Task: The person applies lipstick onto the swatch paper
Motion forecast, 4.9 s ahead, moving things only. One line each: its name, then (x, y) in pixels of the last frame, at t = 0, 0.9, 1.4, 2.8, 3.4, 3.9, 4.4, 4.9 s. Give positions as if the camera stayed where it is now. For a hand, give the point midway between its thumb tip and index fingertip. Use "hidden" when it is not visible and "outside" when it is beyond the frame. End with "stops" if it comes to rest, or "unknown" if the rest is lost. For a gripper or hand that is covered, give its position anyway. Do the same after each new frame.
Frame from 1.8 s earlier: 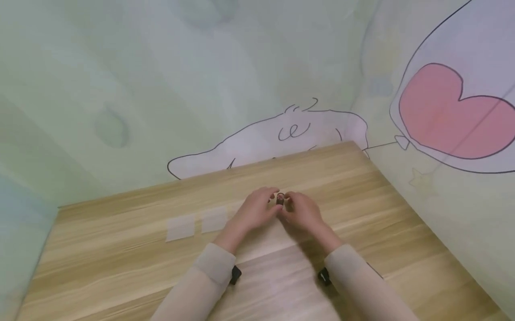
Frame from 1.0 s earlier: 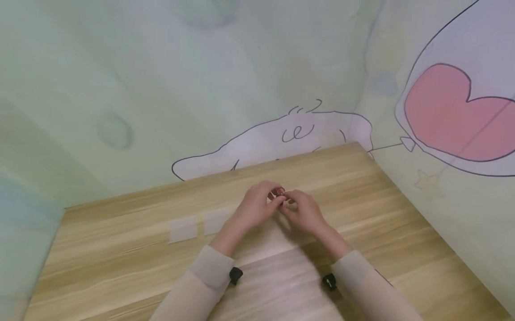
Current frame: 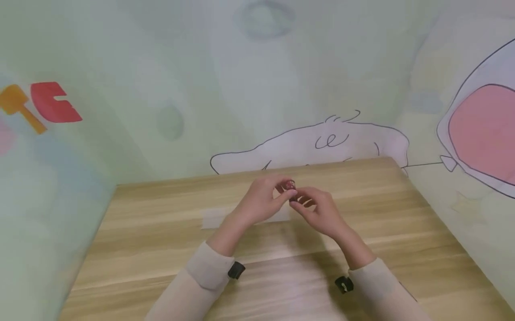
black lipstick tube: (294, 195) (261, 205) (247, 211) (242, 215) (258, 200) (258, 201) (261, 201) (263, 202)
small dark lipstick cap: (290, 185) (245, 204) (225, 214) (219, 220) (180, 214) (166, 215) (163, 218) (166, 222)
left hand: (286, 190) (240, 204) (221, 216) (220, 216) (189, 213) (175, 213) (171, 215) (171, 219)
right hand: (280, 198) (250, 208) (235, 214) (228, 217) (247, 206) (248, 205) stops

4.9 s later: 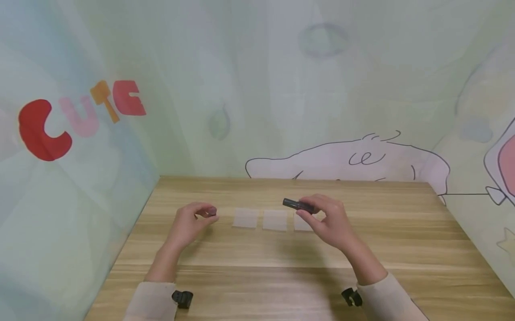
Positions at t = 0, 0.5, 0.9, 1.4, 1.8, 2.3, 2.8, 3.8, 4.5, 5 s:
black lipstick tube: (299, 206) (299, 207) (300, 207) (299, 207) (300, 207) (299, 205) (301, 203) (287, 204) (279, 206) (276, 206)
small dark lipstick cap: (210, 212) (209, 218) (209, 220) (209, 221) stops
left hand: (208, 212) (206, 218) (207, 220) (206, 224) (203, 217) (209, 200) (217, 200) (261, 207) (268, 205) (265, 205)
right hand: (288, 207) (288, 209) (288, 209) (288, 209) (289, 209) (288, 207) (289, 204) (277, 205) (267, 208) (265, 208)

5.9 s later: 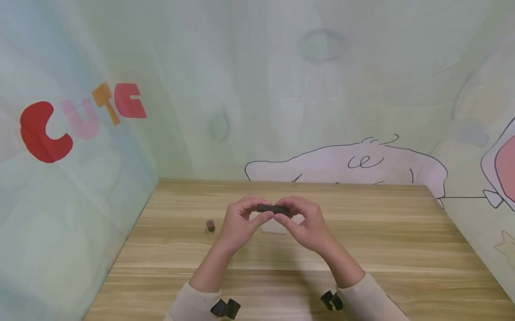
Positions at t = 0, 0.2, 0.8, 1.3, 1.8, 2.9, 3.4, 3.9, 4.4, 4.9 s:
left hand: (263, 209) (263, 210) (264, 213) (265, 215) (261, 209) (238, 206) (227, 203) (230, 205) (230, 211) (229, 216)
right hand: (264, 211) (265, 211) (265, 211) (265, 211) (264, 204) (267, 201) (269, 200) stops

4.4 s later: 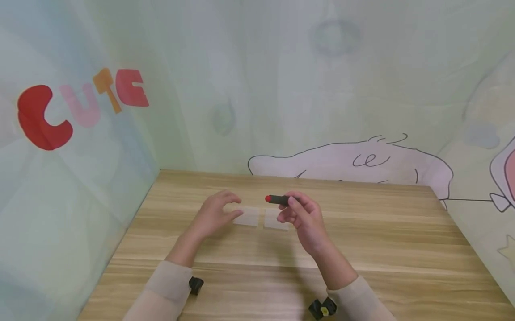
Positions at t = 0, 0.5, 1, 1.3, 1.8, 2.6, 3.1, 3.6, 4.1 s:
black lipstick tube: (280, 200) (281, 200) (281, 199) (279, 200) (265, 202) (256, 203) (254, 203) (254, 208) (256, 212)
left hand: (233, 206) (232, 211) (231, 217) stops
right hand: (277, 198) (279, 198) (278, 197) (276, 197) (257, 200) (244, 202) (243, 202) (241, 208) (243, 211)

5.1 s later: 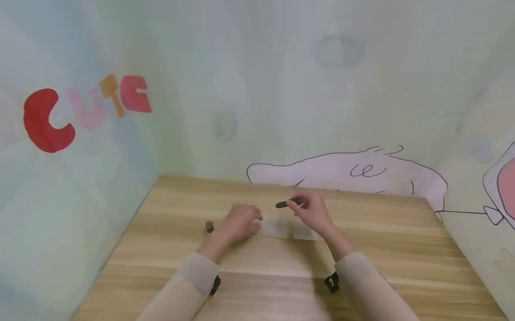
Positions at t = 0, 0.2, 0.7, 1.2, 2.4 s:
black lipstick tube: (289, 203) (295, 203) (293, 207) (284, 214) (282, 222)
right hand: (278, 202) (283, 203) (281, 206) (273, 212) (272, 221)

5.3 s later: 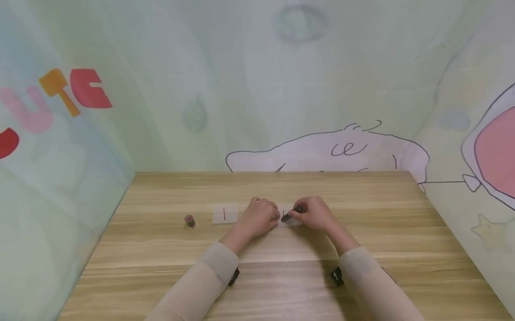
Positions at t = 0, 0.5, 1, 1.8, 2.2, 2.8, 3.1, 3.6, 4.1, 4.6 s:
black lipstick tube: (293, 213) (298, 198) (299, 181) (287, 177) (278, 181) (269, 185) (269, 186) (265, 188) (269, 188) (272, 188)
left hand: (270, 219) (268, 217) (261, 199) (263, 189) (265, 187) (260, 184) (256, 187) (251, 188) (233, 189) (188, 193)
right hand: (281, 212) (287, 196) (292, 179) (283, 175) (274, 178) (264, 183) (261, 186) (258, 189) (260, 188) (263, 188)

